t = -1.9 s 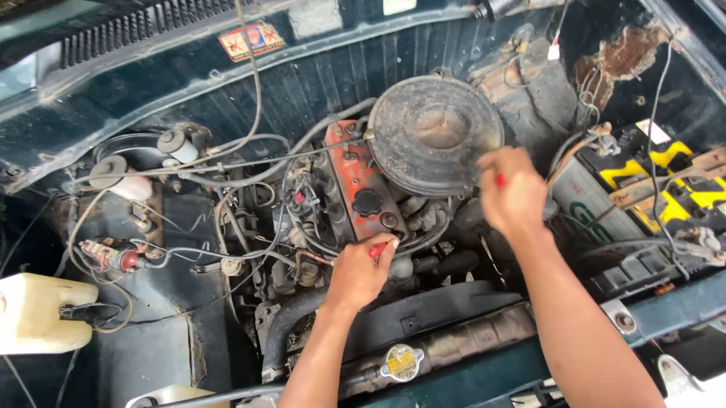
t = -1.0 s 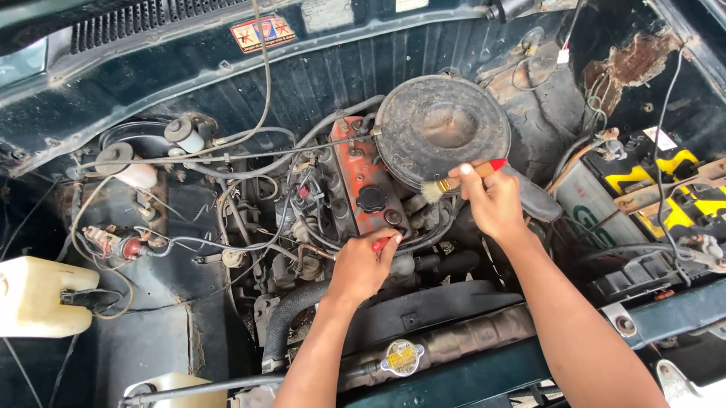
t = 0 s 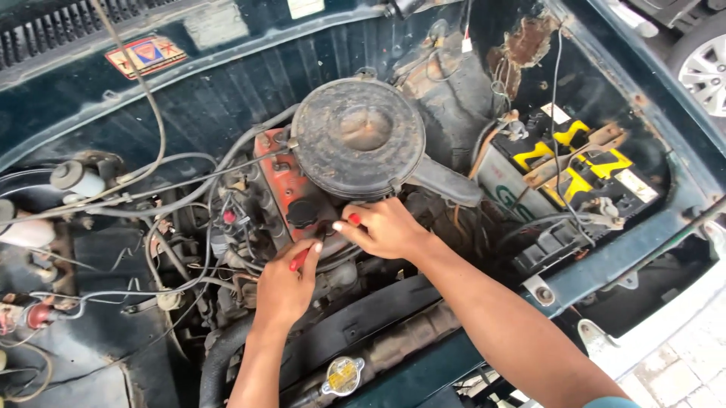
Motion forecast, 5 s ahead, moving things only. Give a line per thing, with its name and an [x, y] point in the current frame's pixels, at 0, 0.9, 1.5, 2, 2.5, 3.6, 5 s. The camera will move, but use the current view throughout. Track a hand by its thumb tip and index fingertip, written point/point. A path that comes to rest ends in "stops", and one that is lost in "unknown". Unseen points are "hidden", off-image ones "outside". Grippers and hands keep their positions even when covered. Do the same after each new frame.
red-handled paintbrush with pale bristles: [343, 222] [314, 233] [302, 224] [307, 221] [310, 207] [314, 218] [313, 216]
slim red-handled brush: [304, 255] [272, 245] [263, 240] stops
left hand: [319, 246]/[323, 245] [289, 235]/[294, 245] [273, 232]/[278, 227] [270, 233]/[276, 229] [268, 231]/[276, 228] [275, 229]/[280, 227] [270, 229]/[275, 222]
right hand: [338, 222]/[353, 229] [307, 247]/[311, 250] [297, 235]/[289, 227] [301, 229]/[290, 226] [308, 218]/[297, 209] [304, 225]/[302, 222] [307, 221]/[299, 222]

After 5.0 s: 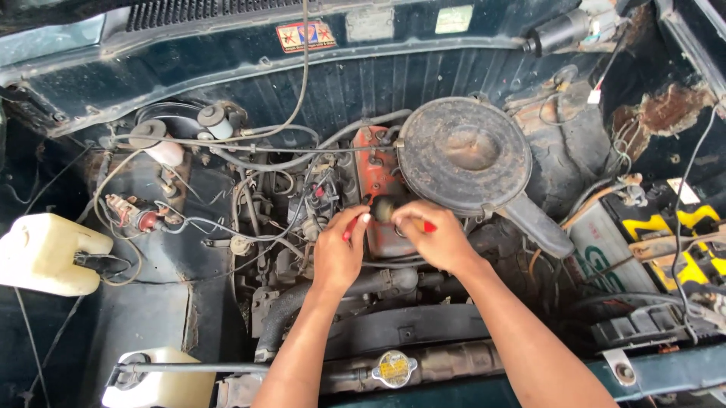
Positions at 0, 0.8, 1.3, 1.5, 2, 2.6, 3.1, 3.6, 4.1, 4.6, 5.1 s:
red-handled paintbrush with pale bristles: [405, 218] [410, 214] [405, 230] [394, 237] [402, 261] [411, 295] [406, 301] [410, 315] [405, 257] [408, 272] [401, 279]
slim red-handled brush: [355, 221] [367, 236] [367, 235] [364, 235] [343, 243] [353, 298] [363, 314] [360, 313] [364, 248] [368, 274] [362, 275]
left hand: [366, 216]/[369, 211] [380, 229]/[383, 225] [381, 227]/[381, 225] [373, 228]/[375, 222] [356, 236]/[359, 231] [370, 285]/[369, 280] [379, 310]/[378, 300] [375, 305]/[377, 296] [373, 239]/[377, 230] [379, 265]/[381, 257] [378, 268]/[374, 263]
right hand: [398, 220]/[391, 218] [402, 219]/[403, 222] [393, 227]/[412, 249] [384, 235]/[408, 252] [398, 280]/[390, 267] [402, 299]/[394, 282] [398, 314]/[400, 298] [399, 317]/[389, 312] [393, 257]/[391, 245] [392, 268]/[387, 257] [391, 277]/[387, 264]

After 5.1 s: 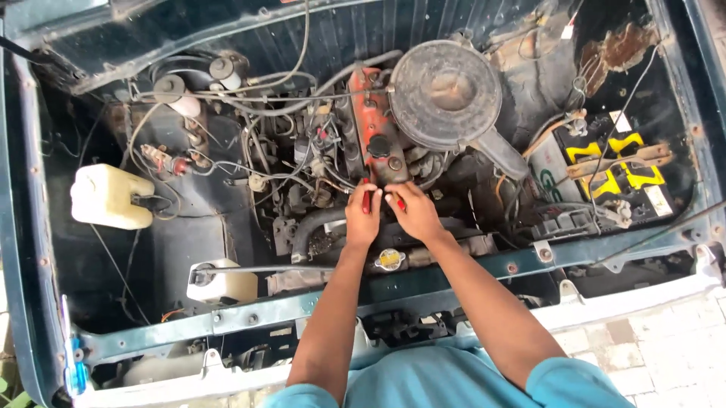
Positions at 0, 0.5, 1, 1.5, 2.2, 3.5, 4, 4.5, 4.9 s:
red-handled paintbrush with pale bristles: [396, 198] [401, 196] [398, 197] [395, 199] [405, 200] [411, 200] [424, 191] [404, 208] [407, 202]
slim red-handled brush: [366, 197] [369, 198] [324, 197] [341, 200] [370, 204] [365, 202] [363, 220] stops
left hand: [378, 192]/[375, 188] [374, 192]/[378, 186] [328, 187]/[333, 181] [349, 192]/[355, 186] [376, 199]/[379, 196] [370, 197]/[374, 190] [369, 214]/[372, 210] stops
right hand: [388, 197]/[385, 188] [389, 194]/[382, 188] [388, 197]/[382, 192] [387, 198]/[383, 193] [395, 198]/[393, 192] [398, 202]/[393, 195] [419, 190]/[416, 182] [396, 210]/[391, 202] [399, 204]/[396, 195]

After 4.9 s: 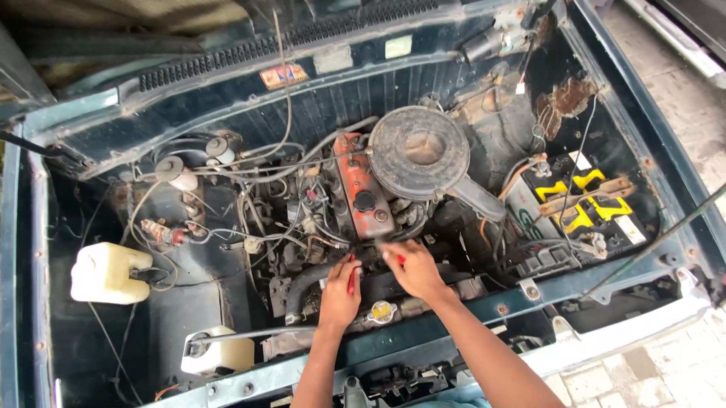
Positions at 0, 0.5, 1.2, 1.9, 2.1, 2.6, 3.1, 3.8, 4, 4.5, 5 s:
red-handled paintbrush with pale bristles: [392, 254] [396, 252] [390, 260] [407, 246] [390, 261] [390, 263] [394, 255] [403, 247] [394, 258] [397, 253] [388, 266]
right hand: [384, 256]/[381, 247] [394, 255]/[392, 243] [384, 262]/[380, 251] [400, 247]/[402, 237] [381, 266]/[378, 260] [381, 261]/[379, 250] [385, 254]/[388, 246] [394, 249]/[392, 238] [382, 262]/[382, 257] [388, 254]/[385, 250] [381, 266]/[376, 266]

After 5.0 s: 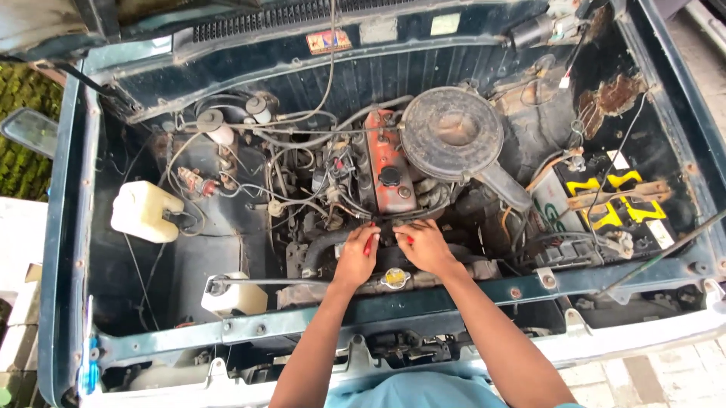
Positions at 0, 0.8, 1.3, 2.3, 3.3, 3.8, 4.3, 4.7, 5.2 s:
red-handled paintbrush with pale bristles: [406, 236] [445, 206] [430, 212] [427, 213] [431, 214] [435, 203] [410, 203] [413, 194] [429, 184]
slim red-handled brush: [370, 241] [395, 218] [369, 202] [358, 200] [396, 192] [346, 223] [369, 240] stops
left hand: [377, 237]/[380, 232] [407, 213]/[408, 216] [377, 192]/[379, 195] [361, 196]/[366, 187] [398, 188]/[396, 190] [353, 210]/[359, 212] [377, 232]/[382, 232] stops
right hand: [399, 234]/[394, 234] [445, 205]/[440, 200] [428, 212]/[423, 209] [424, 213]/[419, 209] [424, 212]/[419, 208] [431, 205]/[428, 199] [401, 207]/[408, 220] [412, 197]/[410, 209] [427, 183]/[424, 195]

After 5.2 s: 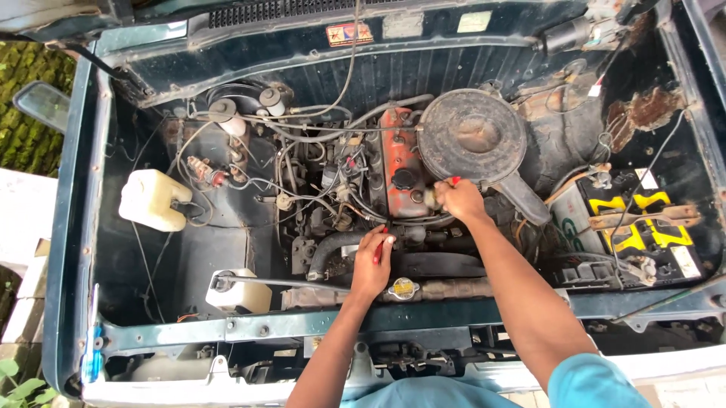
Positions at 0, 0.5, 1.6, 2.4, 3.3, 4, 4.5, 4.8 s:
red-handled paintbrush with pale bristles: [442, 189] [432, 186] [430, 186] [423, 185] [424, 188] [429, 187] stops
right hand: [441, 188]/[437, 200] [426, 183]/[425, 198] [433, 186]/[423, 197] [419, 188]/[424, 198] [418, 190]/[413, 191] [431, 189]/[427, 198] [418, 191]/[419, 207] [423, 189]/[418, 198]

